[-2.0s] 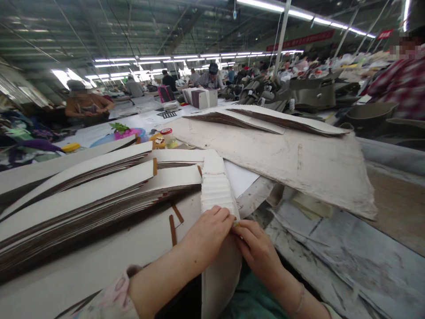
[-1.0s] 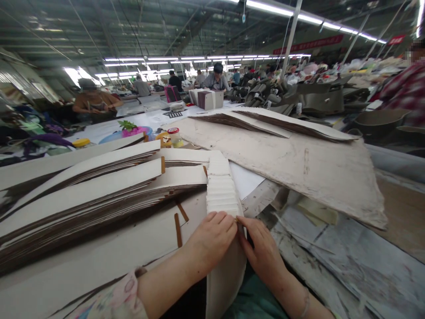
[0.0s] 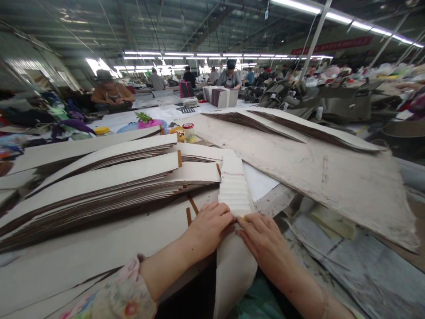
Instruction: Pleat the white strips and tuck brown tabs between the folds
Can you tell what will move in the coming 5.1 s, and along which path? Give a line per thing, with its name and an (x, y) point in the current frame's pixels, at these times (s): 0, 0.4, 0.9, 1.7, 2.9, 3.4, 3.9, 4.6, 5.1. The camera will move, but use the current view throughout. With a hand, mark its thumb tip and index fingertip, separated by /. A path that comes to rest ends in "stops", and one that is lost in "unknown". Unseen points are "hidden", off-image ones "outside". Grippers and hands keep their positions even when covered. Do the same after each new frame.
pair of white strips with brown ends: (235, 270) (234, 273) (233, 269) (234, 270) (238, 280) (241, 281) (242, 282) (243, 280) (242, 277)
left hand: (234, 226)/(233, 225) (227, 231)/(227, 220) (222, 228)/(224, 222) (222, 219)/(218, 227) (235, 221)/(247, 206) (240, 219)/(249, 214) (244, 223)/(255, 221) (248, 232)/(253, 225) (233, 224)/(239, 219)
right hand: (244, 231)/(236, 221) (242, 230)/(231, 219) (240, 231)/(223, 220) (244, 236)/(230, 223) (248, 245)/(235, 231) (253, 247)/(238, 235) (252, 244)/(243, 238) (251, 235)/(257, 214) (247, 238)/(249, 219)

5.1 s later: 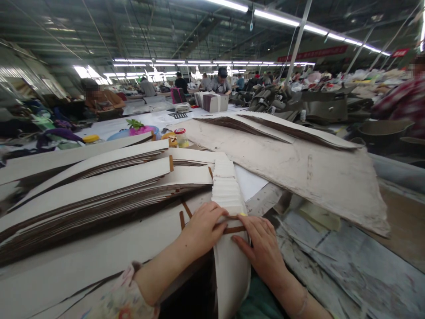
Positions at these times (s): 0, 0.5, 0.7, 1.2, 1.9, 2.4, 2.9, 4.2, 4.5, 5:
staggered stack of white strips: (228, 198) (226, 199) (226, 198) (225, 201) (224, 198) (225, 200) (223, 204) (226, 208) stops
pair of white strips with brown ends: (233, 273) (227, 273) (227, 272) (224, 273) (222, 264) (223, 273) (219, 281) outside outside (21, 318)
left hand: (224, 224)/(229, 218) (223, 224)/(227, 225) (223, 224)/(226, 225) (214, 228)/(219, 221) (202, 231)/(217, 222) (214, 221)/(210, 229) (220, 254)/(211, 254) unknown
right hand: (237, 236)/(239, 217) (233, 234)/(229, 217) (232, 236)/(228, 220) (232, 234)/(221, 218) (231, 234)/(217, 223) (230, 236)/(221, 224) (231, 238)/(219, 224) (232, 233)/(227, 215) (231, 232)/(225, 216) (233, 231)/(230, 216)

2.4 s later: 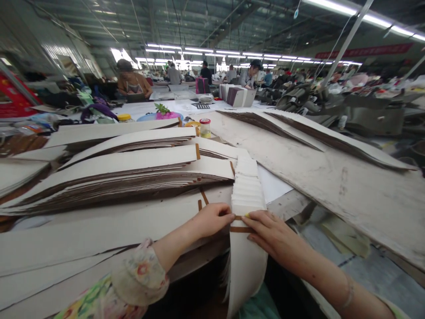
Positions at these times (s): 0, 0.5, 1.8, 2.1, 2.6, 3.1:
staggered stack of white strips: (249, 198) (246, 202) (248, 206) (248, 206) (250, 207) (256, 218)
pair of white strips with brown ends: (248, 270) (244, 278) outside (37, 283) (71, 261) (71, 261)
left hand: (235, 216)/(229, 223) (239, 250)/(229, 247) outside (163, 209)/(166, 206) (243, 230)/(235, 203) (249, 243)/(239, 211)
right hand: (251, 235)/(242, 220) (251, 237)/(240, 220) (251, 232)/(248, 213) (251, 231)/(246, 213) (253, 230)/(251, 215) (264, 236)/(275, 215)

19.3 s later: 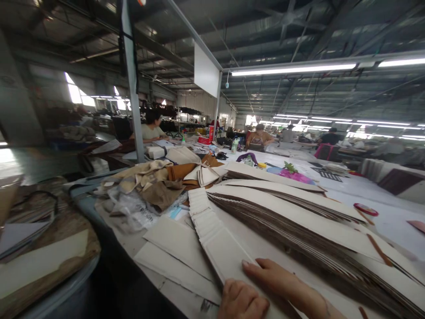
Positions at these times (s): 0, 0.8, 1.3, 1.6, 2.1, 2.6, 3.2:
staggered stack of white strips: (221, 248) (252, 318) outside outside outside outside outside
right hand: (244, 262)/(248, 274) outside unknown

